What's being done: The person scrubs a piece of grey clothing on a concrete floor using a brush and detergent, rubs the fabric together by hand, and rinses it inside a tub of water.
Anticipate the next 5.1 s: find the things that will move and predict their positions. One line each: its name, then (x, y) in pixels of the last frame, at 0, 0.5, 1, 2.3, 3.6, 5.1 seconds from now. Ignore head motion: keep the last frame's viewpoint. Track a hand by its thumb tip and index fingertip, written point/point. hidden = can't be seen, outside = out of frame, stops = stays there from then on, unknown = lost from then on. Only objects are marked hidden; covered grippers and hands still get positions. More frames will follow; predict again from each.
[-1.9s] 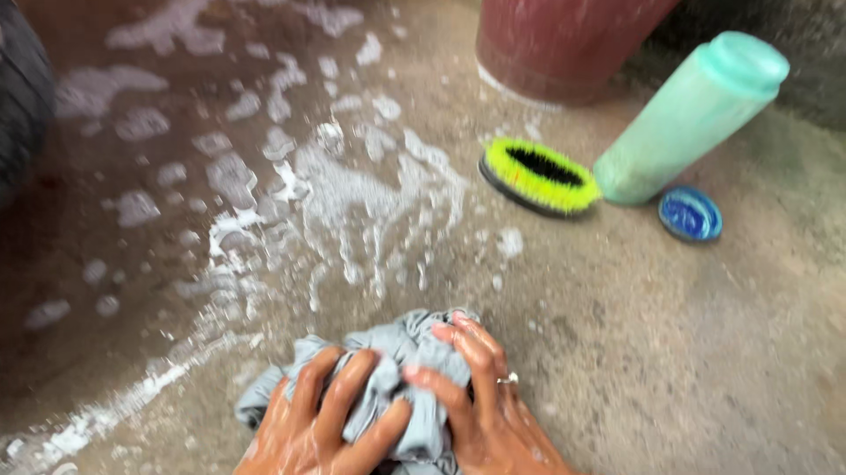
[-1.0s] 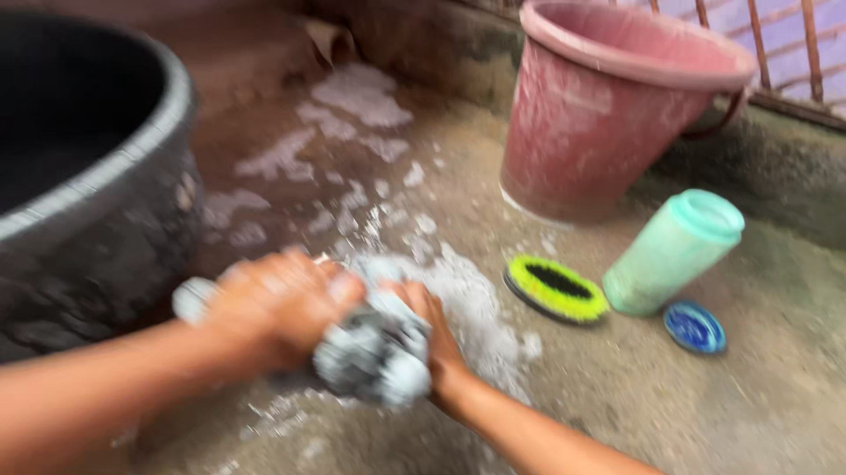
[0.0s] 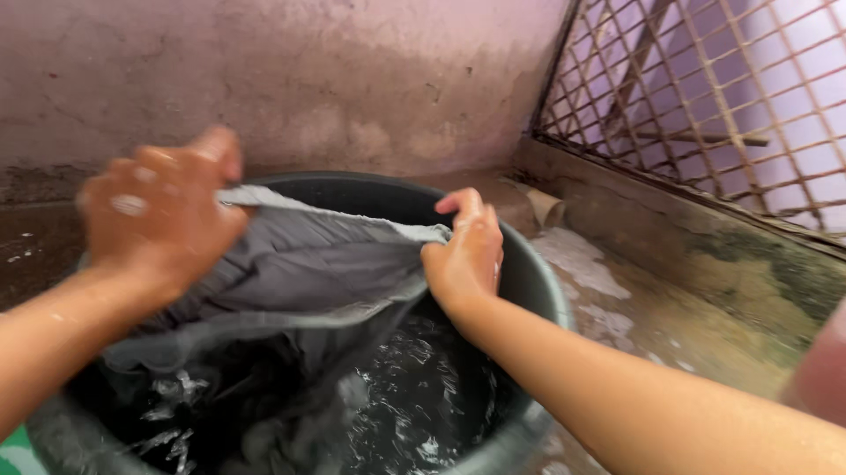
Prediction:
grey garment: (297, 297) (316, 352) (330, 340) (332, 349) (335, 353) outside
left hand: (239, 207)/(216, 195) (313, 348)/(322, 334) (268, 381)/(298, 346) (281, 377)/(291, 373) (308, 336)/(301, 325) outside
right hand: (433, 252)/(434, 219) (355, 385)/(348, 366) (336, 402)/(335, 336) (358, 413)/(340, 375) (350, 386)/(349, 367) (787, 270)/(798, 218)

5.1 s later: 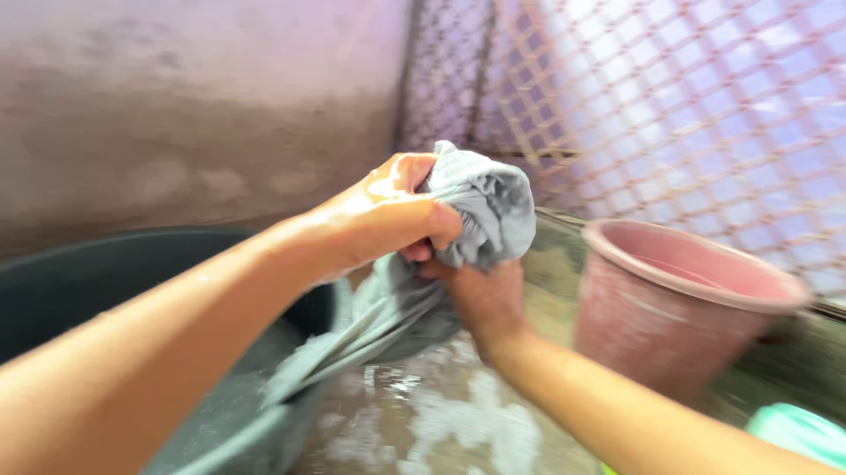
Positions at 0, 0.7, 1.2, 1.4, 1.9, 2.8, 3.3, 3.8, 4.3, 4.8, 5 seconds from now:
grey garment: (443, 257) (534, 450) outside outside outside outside outside outside outside outside outside
left hand: (436, 241)/(440, 221) outside/(482, 432) outside outside outside outside outside outside outside outside outside
right hand: (423, 261)/(428, 224) (650, 454)/(633, 390) outside outside outside outside outside outside outside (501, 463)/(496, 452) outside

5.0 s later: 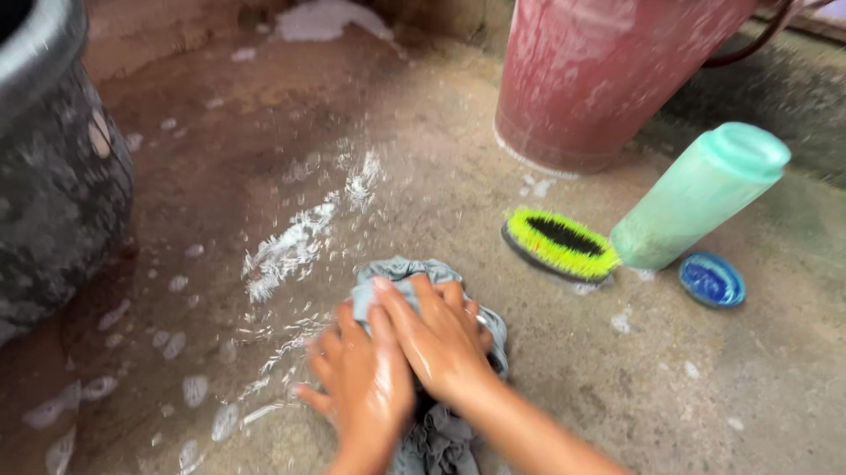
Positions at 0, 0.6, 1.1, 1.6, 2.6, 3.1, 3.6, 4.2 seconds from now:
grey garment: (423, 356) (426, 362) (432, 397) (435, 444) outside hidden hidden hidden
left hand: (379, 319)/(353, 309) (402, 293)/(377, 260) (418, 295)/(414, 322) outside/(456, 384) (158, 406)/(171, 384) unknown
right hand: (393, 303)/(418, 289) (398, 296)/(414, 247) (430, 304)/(430, 316) outside/(463, 374) outside/(135, 426) unknown

